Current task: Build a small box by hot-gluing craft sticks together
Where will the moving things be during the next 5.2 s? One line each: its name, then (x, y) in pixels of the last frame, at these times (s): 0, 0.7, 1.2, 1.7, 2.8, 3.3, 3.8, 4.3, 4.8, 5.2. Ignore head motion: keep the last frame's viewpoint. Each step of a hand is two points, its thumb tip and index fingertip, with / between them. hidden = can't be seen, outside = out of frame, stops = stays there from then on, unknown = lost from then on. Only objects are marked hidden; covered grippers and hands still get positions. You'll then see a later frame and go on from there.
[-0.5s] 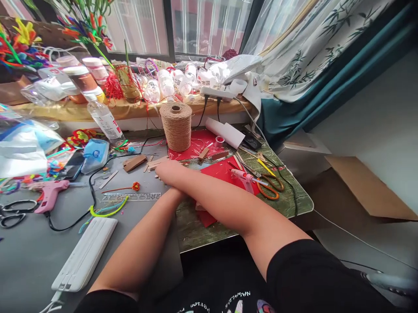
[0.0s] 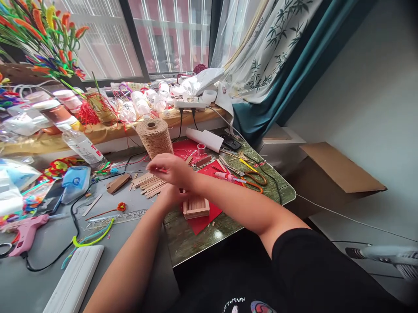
small craft-stick box: (196, 207) (197, 206) (197, 206) (199, 205) (200, 222) (195, 221) (195, 205) stops
small bundle of craft sticks: hidden (191, 187) (191, 188) (191, 187) (192, 203) (189, 201) (186, 189) stops
left hand: (192, 189)/(189, 186) (186, 194)/(185, 193) (188, 194)/(187, 193) (190, 193)/(191, 194) (191, 211)/(193, 208) (190, 208)/(191, 207) (190, 194)/(187, 194) (190, 193)/(186, 195) (188, 194)/(186, 194) (187, 194)/(183, 195)
right hand: (152, 172)/(150, 171) (195, 188)/(191, 188) (194, 189)/(192, 191) (194, 190)/(193, 188) (166, 184)/(164, 183) (171, 176)/(167, 176) (208, 176)/(203, 174) (197, 188)/(195, 189) stops

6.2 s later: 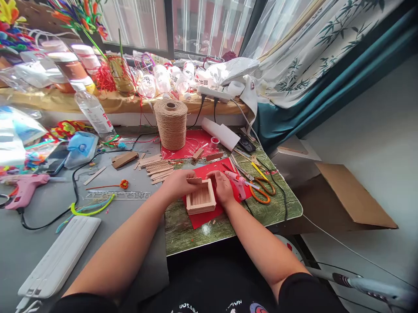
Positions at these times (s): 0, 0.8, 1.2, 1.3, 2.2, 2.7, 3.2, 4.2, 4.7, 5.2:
small craft-stick box: (201, 197) (197, 221) (196, 220) (196, 219) (195, 196) stops
small bundle of craft sticks: (195, 181) (200, 201) (201, 201) (201, 201) (190, 180) (191, 180) (193, 181) stops
left hand: (202, 186)/(191, 186) (200, 208)/(198, 204) (201, 207)/(199, 204) (201, 207)/(198, 204) (194, 184)/(185, 183) (194, 184)/(187, 184) (195, 184)/(188, 184) (192, 184)/(187, 184) (192, 185)/(188, 184) (191, 182)/(189, 181)
right hand: (216, 172)/(208, 178) (179, 174)/(176, 172) (168, 170)/(169, 171) (167, 170)/(169, 171) (209, 176)/(204, 172) (202, 181)/(198, 179) (201, 181)/(197, 179) (196, 182)/(193, 181) stops

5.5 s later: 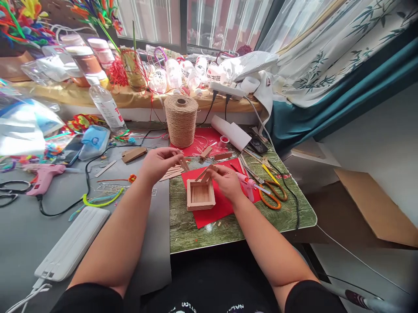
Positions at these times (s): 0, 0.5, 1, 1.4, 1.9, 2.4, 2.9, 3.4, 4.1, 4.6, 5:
small bundle of craft sticks: (205, 174) (211, 169) (173, 162) (170, 168) stops
wooden craft stick: hidden hidden hidden hidden (191, 160) (209, 180) (228, 202) (235, 196) (214, 188) stops
left hand: (183, 156)/(183, 156) (178, 165)/(177, 161) (170, 173)/(170, 166) (179, 166)/(172, 160) (192, 163)/(193, 162) (201, 215)/(196, 175) (213, 221)/(192, 189) (209, 190)/(209, 186) (207, 183)/(206, 178) (209, 186)/(210, 182) (207, 182)/(206, 182)
right hand: (208, 170)/(207, 172) (216, 161)/(216, 163) (171, 149)/(175, 157) (227, 172)/(221, 170) (225, 183)/(220, 180) (227, 191)/(222, 188) (227, 204)/(225, 197) (232, 199)/(228, 195) (216, 193)/(213, 186) (220, 190)/(220, 187) (223, 192)/(221, 190)

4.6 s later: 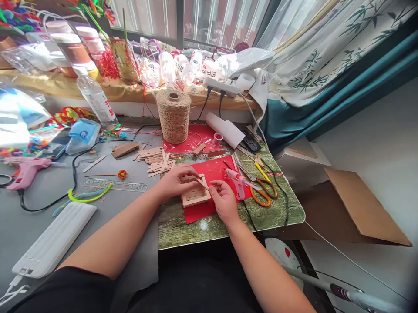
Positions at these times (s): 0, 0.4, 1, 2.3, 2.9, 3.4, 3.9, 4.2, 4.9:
pink hot glue gun: (236, 180) (236, 180) (236, 180) (236, 180) (236, 180) (236, 180) (236, 180) (239, 181) (247, 187)
left hand: (199, 183)/(200, 179) (198, 179)/(197, 179) (196, 178)/(196, 179) (200, 180)/(193, 180) (199, 176)/(195, 179) (199, 177)/(195, 180) stops
right hand: (211, 187)/(211, 184) (213, 188)/(211, 186) (211, 190)/(209, 188) (212, 193)/(210, 189) (211, 196)/(208, 194) (211, 196)/(208, 194) (244, 197)/(252, 189) (233, 188)/(235, 180) (238, 191)/(237, 188)

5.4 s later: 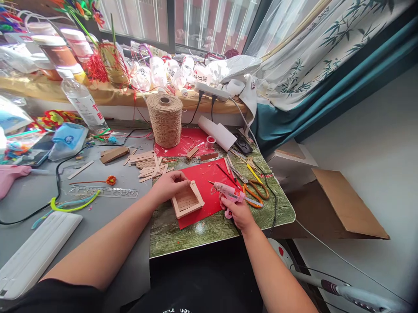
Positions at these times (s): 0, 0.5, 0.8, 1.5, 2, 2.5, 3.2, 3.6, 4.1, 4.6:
small craft-stick box: (187, 200) (187, 199) (188, 199) (188, 199) (187, 199) (192, 201) (192, 200) (194, 199) (192, 196) (186, 188)
pink hot glue gun: (229, 194) (230, 188) (243, 213) (234, 192) (231, 189) (236, 189) (234, 190) (234, 191) (221, 185) (220, 187)
left hand: (191, 183)/(185, 185) (191, 183)/(184, 185) (191, 183)/(184, 185) (193, 182)/(185, 185) (186, 175)/(182, 179) (198, 201)/(204, 199) (200, 200)/(202, 199) (201, 204)/(201, 202) (199, 215)/(201, 204) (182, 200)/(193, 200)
right hand: (221, 197)/(220, 192) (224, 191)/(222, 191) (231, 217)/(228, 216) (226, 199)/(224, 197) (224, 193)/(223, 192) (227, 192)/(224, 192) (226, 194)/(223, 194) (225, 194)/(222, 194) (214, 190)/(211, 192) (212, 193)/(211, 195)

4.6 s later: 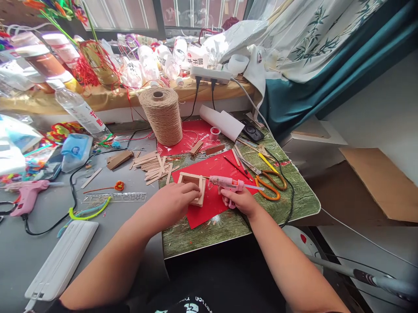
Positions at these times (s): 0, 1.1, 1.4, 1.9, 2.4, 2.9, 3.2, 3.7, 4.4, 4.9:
pink hot glue gun: (228, 184) (232, 180) (232, 179) (234, 177) (233, 178) (234, 178) (234, 178) (234, 178) (235, 187) (237, 185)
wooden craft stick: (202, 189) hidden hidden hidden hidden hidden hidden hidden (198, 177) (199, 178)
left hand: (188, 202)/(200, 200) (200, 203)/(202, 201) (199, 204)/(201, 201) (196, 201)/(202, 199) (183, 179)/(189, 173) (185, 183)/(193, 176) (186, 183)/(194, 178) (182, 176)/(184, 173) (191, 182)/(195, 177) (193, 191)/(199, 189)
right hand: (220, 191)/(220, 193) (227, 186)/(224, 185) (227, 186)/(224, 185) (229, 183)/(225, 182) (229, 184)/(227, 185) (228, 184)/(227, 185) (228, 186)/(226, 184) (228, 185)/(227, 184) (228, 195)/(226, 196) (231, 192)/(229, 195)

